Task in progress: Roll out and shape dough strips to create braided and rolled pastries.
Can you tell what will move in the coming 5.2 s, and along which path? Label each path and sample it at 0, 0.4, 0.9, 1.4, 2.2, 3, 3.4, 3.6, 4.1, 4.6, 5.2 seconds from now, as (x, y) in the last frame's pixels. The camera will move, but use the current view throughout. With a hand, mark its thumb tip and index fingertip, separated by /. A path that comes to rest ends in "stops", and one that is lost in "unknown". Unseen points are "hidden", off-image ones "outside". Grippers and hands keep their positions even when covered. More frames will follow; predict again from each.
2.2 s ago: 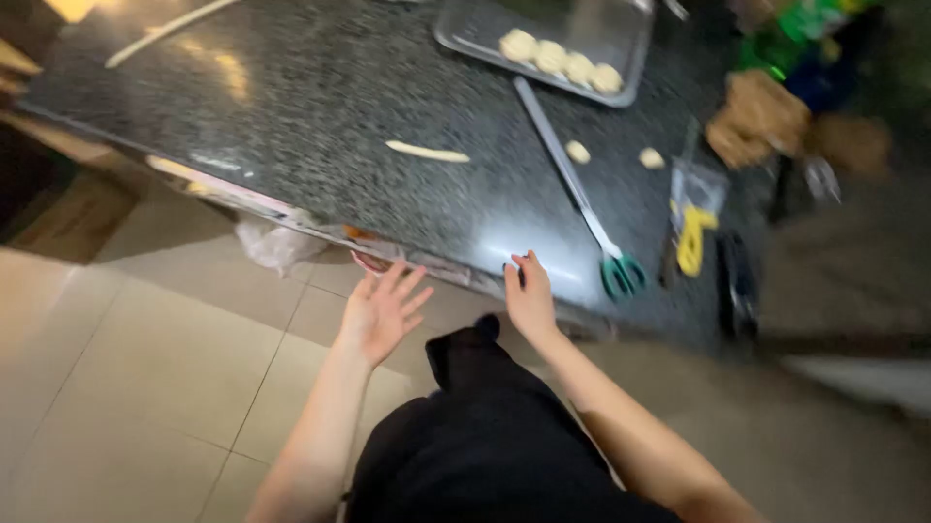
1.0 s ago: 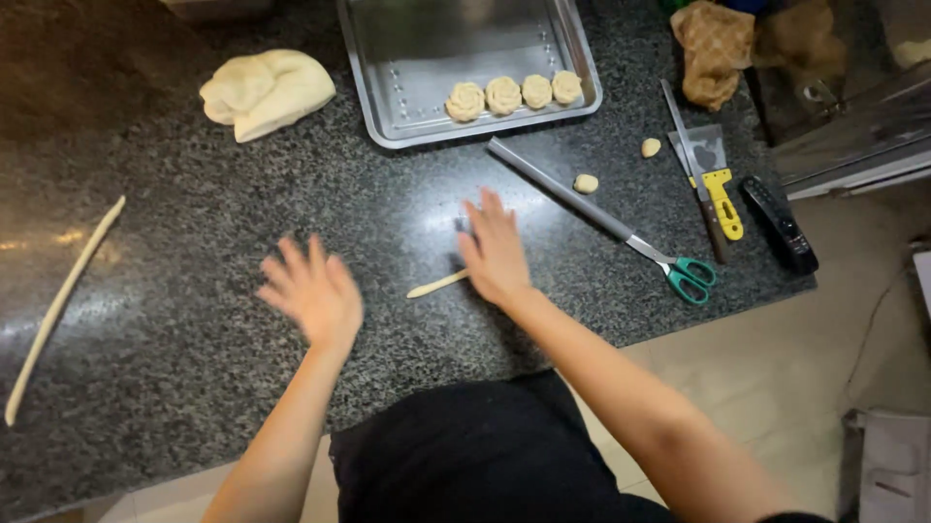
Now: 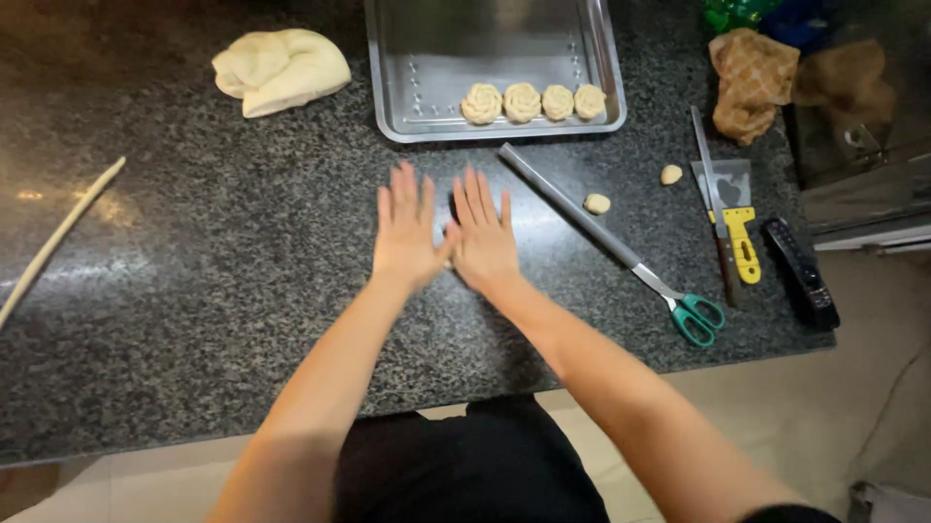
thin dough strip: (448, 263) (446, 275) (444, 291) (441, 243) (442, 264) (440, 274) (431, 329) (435, 334) (426, 324) (425, 307) (424, 282)
left hand: (454, 227)/(425, 177) (458, 281)/(437, 233) (439, 304)/(405, 255) (435, 214)/(400, 166) (398, 228)/(363, 191) (372, 245)/(333, 208) (384, 351)/(371, 315) (407, 346)/(389, 312) (495, 305)/(494, 301) (529, 281)/(531, 270) (340, 283)/(341, 279)
right hand: (451, 218)/(465, 173) (456, 279)/(464, 240) (466, 291)/(476, 249) (457, 199)/(503, 160) (489, 224)/(521, 190) (508, 240)/(545, 208) (529, 323)/(540, 290) (528, 323)/(533, 297) (530, 315)/(543, 288) (494, 331)/(509, 280) (491, 288)/(493, 276)

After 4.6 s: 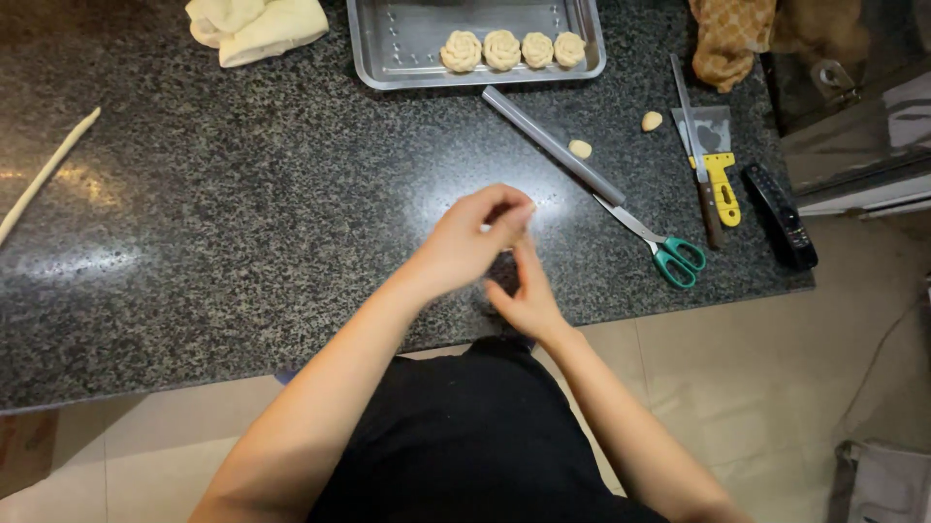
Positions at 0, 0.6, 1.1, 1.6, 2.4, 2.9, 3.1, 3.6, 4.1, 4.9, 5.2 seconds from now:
thin dough strip: (424, 261) (422, 233) (427, 241) (437, 244) (437, 259) (436, 233) (438, 268) (432, 237) (442, 248) (431, 254) (432, 279)
left hand: (527, 216)/(529, 208) (339, 236)/(340, 233) (337, 254)/(339, 244) (436, 194)/(421, 160) (407, 245)/(371, 198) (368, 172)/(318, 134) (377, 238)/(340, 194) (338, 179)/(289, 142) (353, 202)/(304, 161) (430, 205)/(407, 169) (435, 263)/(421, 218)
right hand: (493, 280)/(507, 228) (489, 237)/(490, 226) (506, 242)/(504, 207) (441, 201)/(455, 161) (474, 241)/(505, 195) (501, 179)/(553, 140) (504, 255)/(538, 209) (526, 177)/(578, 138) (538, 192)/(589, 159) (435, 206)/(456, 166) (439, 259)/(454, 215)

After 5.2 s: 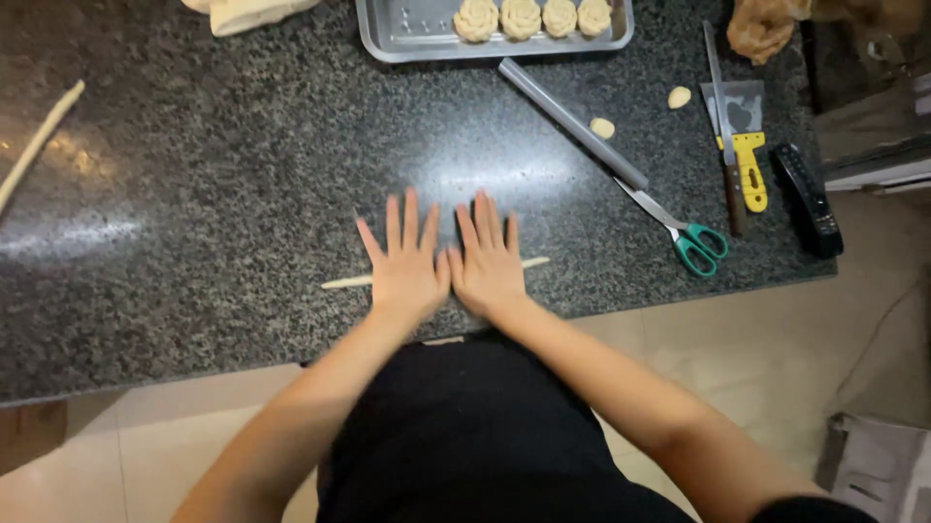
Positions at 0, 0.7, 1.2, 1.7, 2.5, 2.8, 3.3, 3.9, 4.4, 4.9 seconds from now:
thin dough strip: (442, 272) (443, 254) (450, 286) (449, 285) (454, 290) (442, 254) (438, 312) (434, 309) (223, 225) (108, 201)
left hand: (445, 255)/(431, 206) (423, 217)/(375, 164) (406, 270)/(363, 219) (393, 264)/(354, 218) (359, 265)/(324, 223) (329, 208)/(292, 170) (319, 306)/(307, 283) (313, 322)/(312, 316) (153, 359)/(154, 354) (52, 346)/(51, 342)
right hand: (450, 250)/(466, 204) (480, 211)/(519, 167) (524, 252)/(559, 210) (533, 254)/(566, 213) (555, 245)/(586, 205) (559, 198)/(585, 162) (571, 298)/(571, 270) (556, 280)/(559, 275) (320, 95)/(324, 89) (99, 46)/(103, 39)

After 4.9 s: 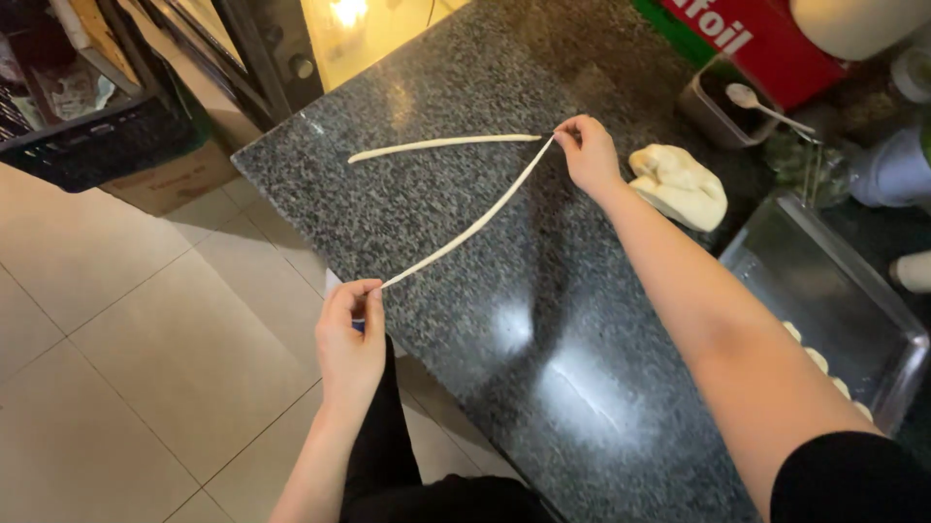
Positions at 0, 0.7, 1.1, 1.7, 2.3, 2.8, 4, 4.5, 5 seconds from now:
thin dough strip: (479, 225) (465, 209) (477, 187) (454, 200) stops
small dough piece: (812, 507) (812, 507) (812, 507) (812, 507) (812, 507) (812, 507) (794, 500) (653, 485) (654, 477)
left hand: (376, 292)/(376, 287) (395, 291)/(396, 281) (412, 283)/(405, 278) outside/(734, 509) outside outside outside/(727, 480) outside/(668, 522) outside
right hand: (557, 135)/(561, 133) (547, 152)/(542, 128) (570, 275)/(577, 250) (663, 475)/(689, 459) (700, 510)/(725, 496) (700, 505)/(720, 489) (824, 522)/(827, 522) (699, 516)/(701, 497) outside

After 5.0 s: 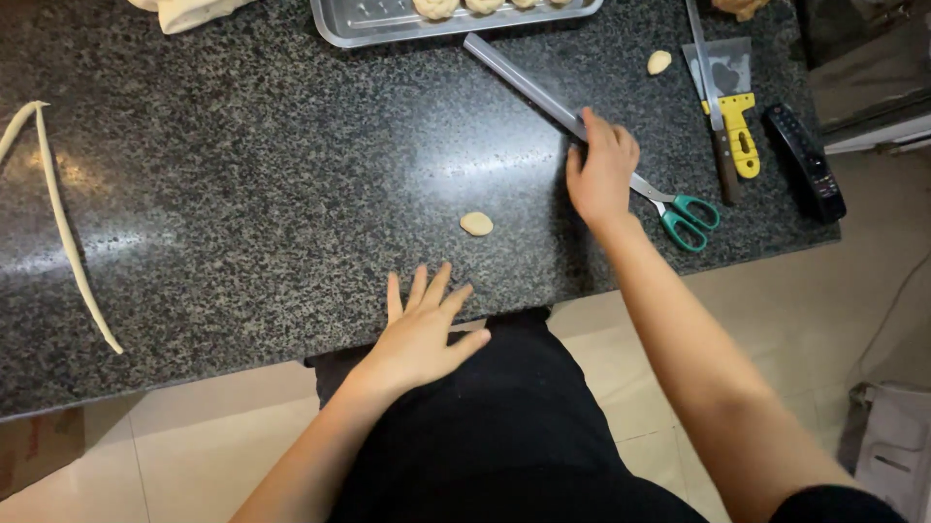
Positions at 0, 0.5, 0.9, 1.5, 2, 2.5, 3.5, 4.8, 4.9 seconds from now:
gray rolling pin: (545, 102) (507, 130) (456, 230) (467, 230) (468, 212) (470, 190) (478, 172) (475, 230) (475, 234)
left hand: (483, 341)/(468, 283) (312, 397)/(307, 395) (423, 221)/(415, 189) (439, 212)/(432, 168) (433, 186)/(421, 130) (442, 158)/(416, 93) (447, 132)/(425, 78) (441, 237)/(420, 194) (441, 242)/(422, 199)
right hand: (576, 150)/(589, 110) (562, 190)/(561, 156) (513, 249)/(501, 223) (506, 230)/(513, 185) (500, 186)/(515, 140) (499, 146)/(521, 101) (522, 123)/(532, 100) (511, 236)/(526, 194) (511, 243)/(525, 201)

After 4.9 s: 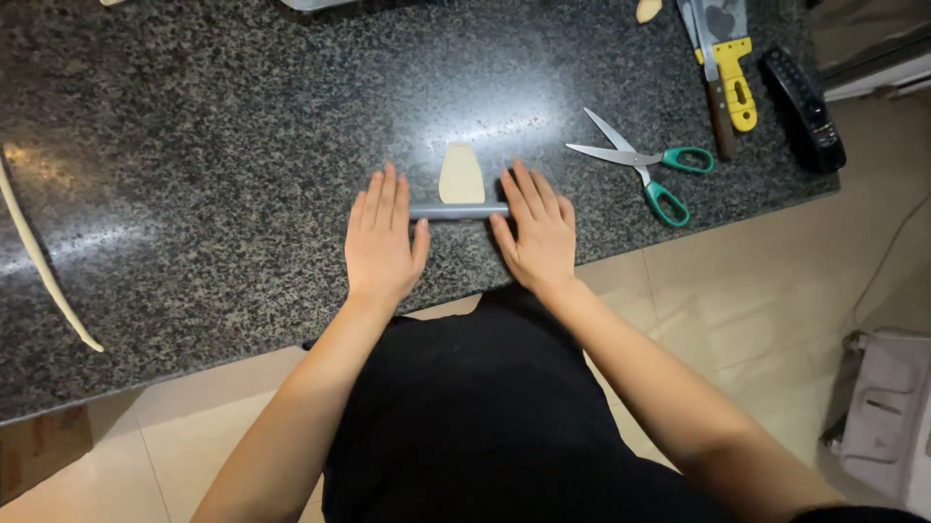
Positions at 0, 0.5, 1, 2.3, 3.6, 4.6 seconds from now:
gray rolling pin: (455, 211) (482, 204) (685, 25) (693, 45) stops
left hand: (422, 222)/(399, 177) (407, 239)/(409, 208) (400, 234)/(404, 209) (444, 166)/(453, 130) (468, 202)/(464, 158) (463, 209)/(460, 167)
right hand: (494, 218)/(507, 174) (521, 234)/(528, 211) (682, 88)/(706, 82) (475, 165)/(462, 126) (482, 194)/(475, 155) (480, 200)/(473, 166)

